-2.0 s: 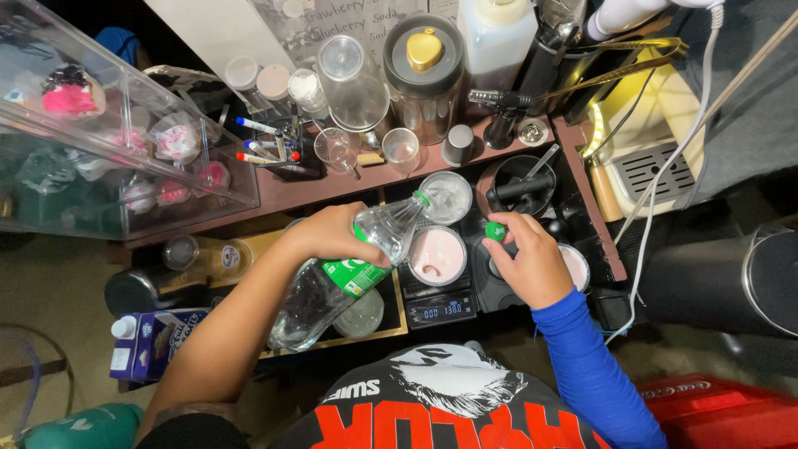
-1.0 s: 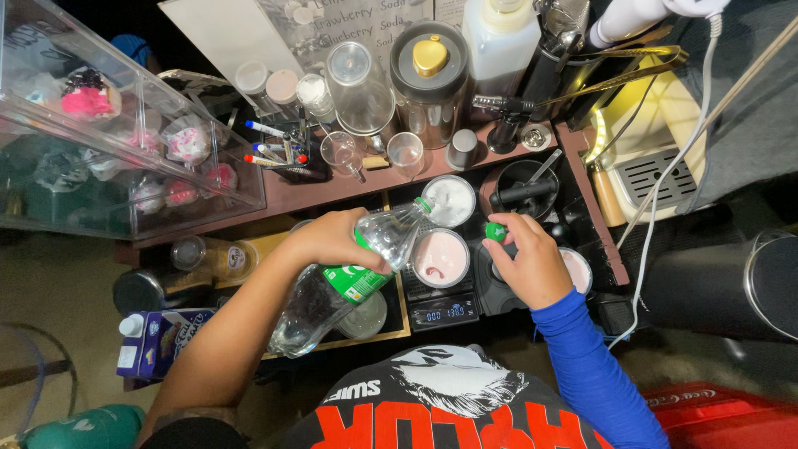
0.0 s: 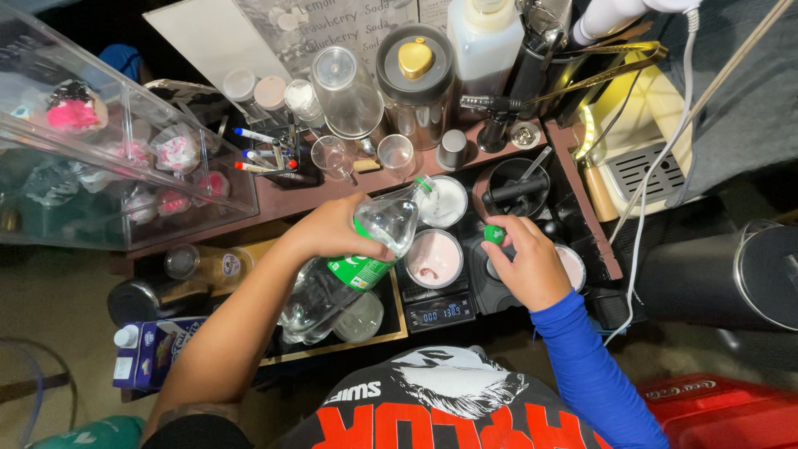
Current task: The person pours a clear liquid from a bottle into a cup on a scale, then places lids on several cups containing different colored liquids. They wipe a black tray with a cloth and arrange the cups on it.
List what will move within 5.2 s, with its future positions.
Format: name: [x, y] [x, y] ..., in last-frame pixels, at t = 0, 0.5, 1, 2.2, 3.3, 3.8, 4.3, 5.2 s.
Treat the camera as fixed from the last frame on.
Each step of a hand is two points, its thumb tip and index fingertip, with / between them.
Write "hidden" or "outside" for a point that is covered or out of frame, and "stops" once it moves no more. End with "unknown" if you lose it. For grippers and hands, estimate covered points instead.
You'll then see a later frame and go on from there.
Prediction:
clear Sprite bottle: [353, 267] [350, 272] [347, 275] [350, 275] [350, 296] [343, 392] [342, 421] [331, 433]
green bottle cap: [494, 234] [495, 234] [494, 233] [500, 236] [501, 258] [421, 371] [407, 389] [360, 438]
left hand: [384, 257]/[369, 206] [381, 262]/[370, 219] [379, 264]/[366, 221] [382, 264]/[367, 222] [373, 326]/[366, 234] [346, 437]/[362, 345] outside/[354, 371] outside/[343, 381]
right hand: [487, 246]/[492, 221] [486, 246]/[493, 221] [485, 245]/[492, 220] [491, 250]/[497, 223] [492, 271]/[505, 239] [433, 389]/[416, 351] [392, 397]/[434, 395] outside/[364, 422]

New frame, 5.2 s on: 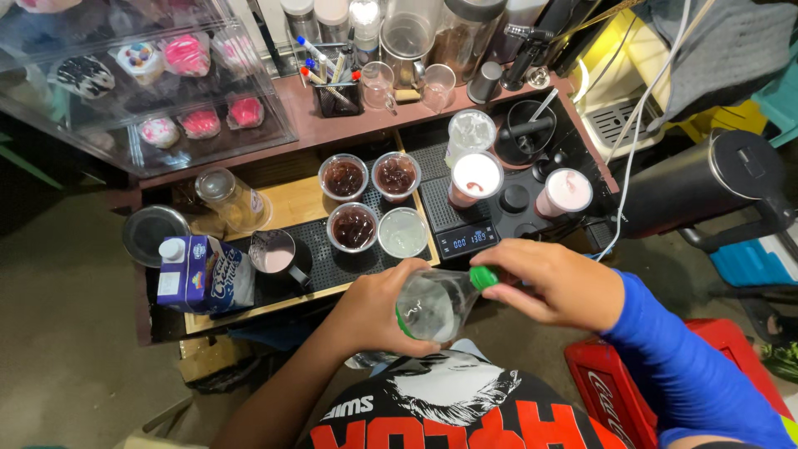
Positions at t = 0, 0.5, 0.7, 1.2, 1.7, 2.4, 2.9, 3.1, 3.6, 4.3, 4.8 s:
clear Sprite bottle: [421, 312] [417, 279] [420, 271] [411, 268] [419, 269] [407, 278] [407, 284] [392, 300] [304, 413] outside outside
green bottle cap: [483, 278] [455, 232] [450, 225] [432, 222] [442, 224] [429, 233] [427, 238] [411, 250] [305, 356] outside [393, 426]
metal tweezers: hidden hidden hidden hidden [495, 127] [488, 123] [480, 133] [450, 170] [320, 291] [274, 371] outside
left hand: [432, 348]/[426, 267] [435, 310]/[404, 240] [442, 301]/[402, 232] [435, 295]/[393, 234] [441, 296]/[401, 237] [430, 303]/[389, 246] [429, 309]/[386, 252] [419, 323]/[370, 267] [340, 429]/[268, 391] outside outside/[361, 434]
right hand: [492, 299]/[482, 267] [546, 41]/[574, 37] outside [587, 102]/[599, 82] [514, 130]/[520, 125] [506, 119]/[513, 116] [503, 137]/[505, 139] [485, 169]/[478, 171] [338, 292]/[334, 288] [305, 355]/[291, 346] outside/[372, 429]

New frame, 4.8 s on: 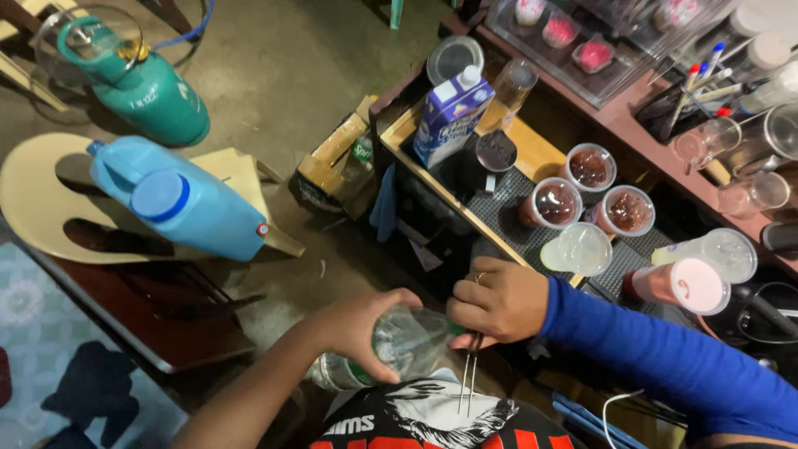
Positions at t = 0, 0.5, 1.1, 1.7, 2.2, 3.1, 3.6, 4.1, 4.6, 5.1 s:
clear Sprite bottle: [393, 347] [380, 313] [380, 251] [390, 237] hidden hidden hidden hidden hidden hidden
metal tweezers: [469, 377] [395, 292] [380, 244] [393, 228] [409, 209] hidden hidden hidden hidden hidden
blue cloth: [383, 206] [383, 206] [383, 206] [383, 206] [389, 199] [399, 200] [405, 199] [405, 199] [405, 199] hidden
left hand: [392, 381]/[417, 309] [385, 343]/[374, 283] [334, 291]/[321, 272] [343, 288]/[334, 271] [388, 196]/[388, 188] [401, 224]/[390, 198] [553, 315]/[564, 302] [561, 334]/[564, 316] [537, 288]/[541, 285] [242, 297]/[272, 255]
right hand: [453, 343]/[455, 309] [401, 299]/[408, 285] [384, 251]/[396, 245] [383, 235]/[391, 232] [418, 218]/[424, 217] [490, 269]/[490, 260] outside outside unknown

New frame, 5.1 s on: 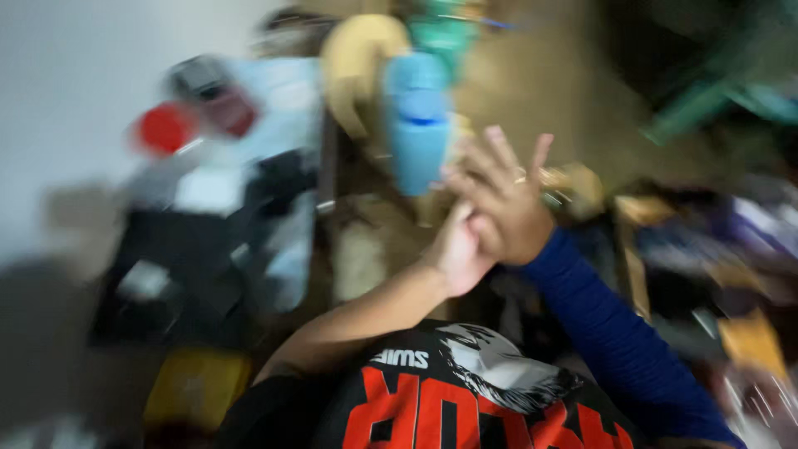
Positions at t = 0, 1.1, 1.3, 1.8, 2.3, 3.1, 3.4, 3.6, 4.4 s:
left hand: [482, 186]/[532, 182] outside outside outside outside outside outside outside outside
right hand: [466, 216]/[448, 167] outside [236, 438]/[240, 419] outside/[258, 430] outside outside outside outside outside

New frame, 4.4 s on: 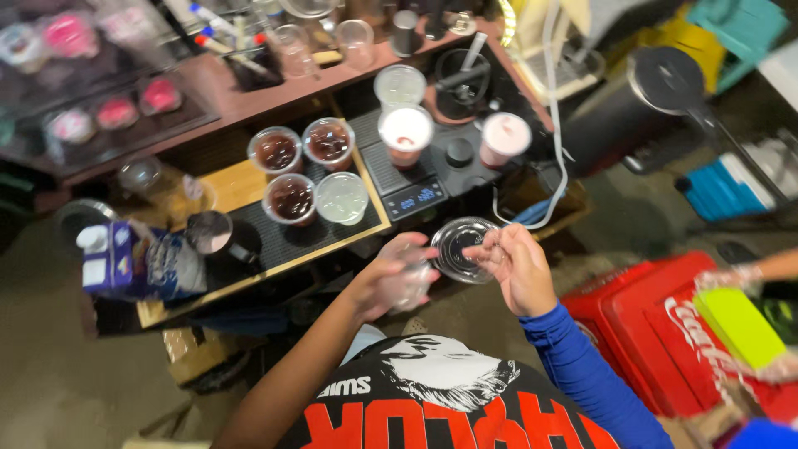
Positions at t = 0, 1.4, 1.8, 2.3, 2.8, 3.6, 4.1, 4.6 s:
stack of clear plastic lids: [407, 279] [271, 265] [299, 259] [310, 251] [317, 246] [325, 246] [325, 242] [319, 241]
single clear plastic lid: [465, 249] [310, 192] [313, 191] [318, 191] [322, 192] stops
left hand: [400, 266]/[424, 238] [278, 273]/[309, 231] [318, 273]/[323, 221] [332, 276]/[327, 213] [340, 272]/[327, 209] [347, 275]/[329, 209] [345, 273]/[328, 210] [333, 270]/[323, 207]
right hand: [500, 237]/[492, 242] [331, 220]/[327, 174] [327, 218]/[321, 174] [330, 221]/[324, 179] [335, 224]/[327, 171] [340, 226]/[329, 170] [333, 220]/[328, 170] [331, 218]/[327, 170]

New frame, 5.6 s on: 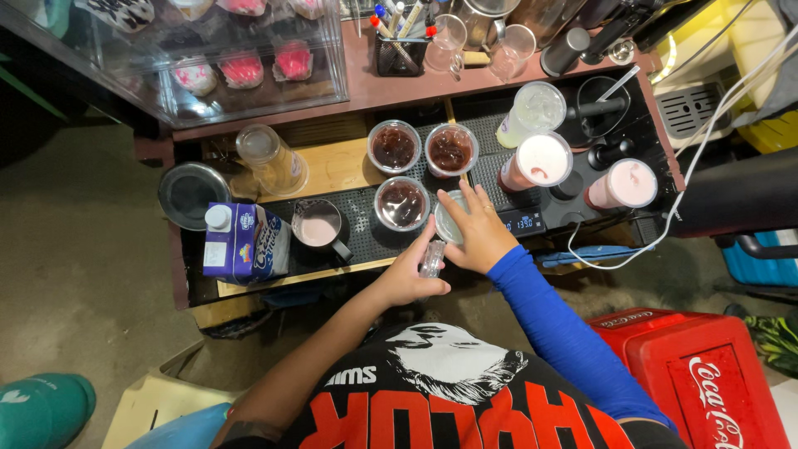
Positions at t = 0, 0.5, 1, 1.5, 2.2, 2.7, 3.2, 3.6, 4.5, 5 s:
stack of clear plastic lids: [433, 259] [425, 267] [447, 277] [477, 273] [502, 267] [505, 242] [429, 237] [399, 246] [381, 249] [380, 251]
single clear plastic lid: [455, 217] [489, 231] [552, 219] [539, 196] [555, 191] stops
left hand: [444, 290]/[431, 216] [438, 299]/[424, 223] [454, 315]/[468, 240] [488, 306]/[501, 237] [516, 297]/[526, 228] [521, 278]/[528, 198] [441, 259]/[441, 187] [409, 256]/[414, 196] [389, 258]/[399, 200] [389, 260]/[398, 203]
right hand: [448, 247]/[441, 192] [466, 258]/[493, 196] [550, 224]/[571, 213] [552, 204]/[570, 197] [616, 178]/[624, 164] unknown

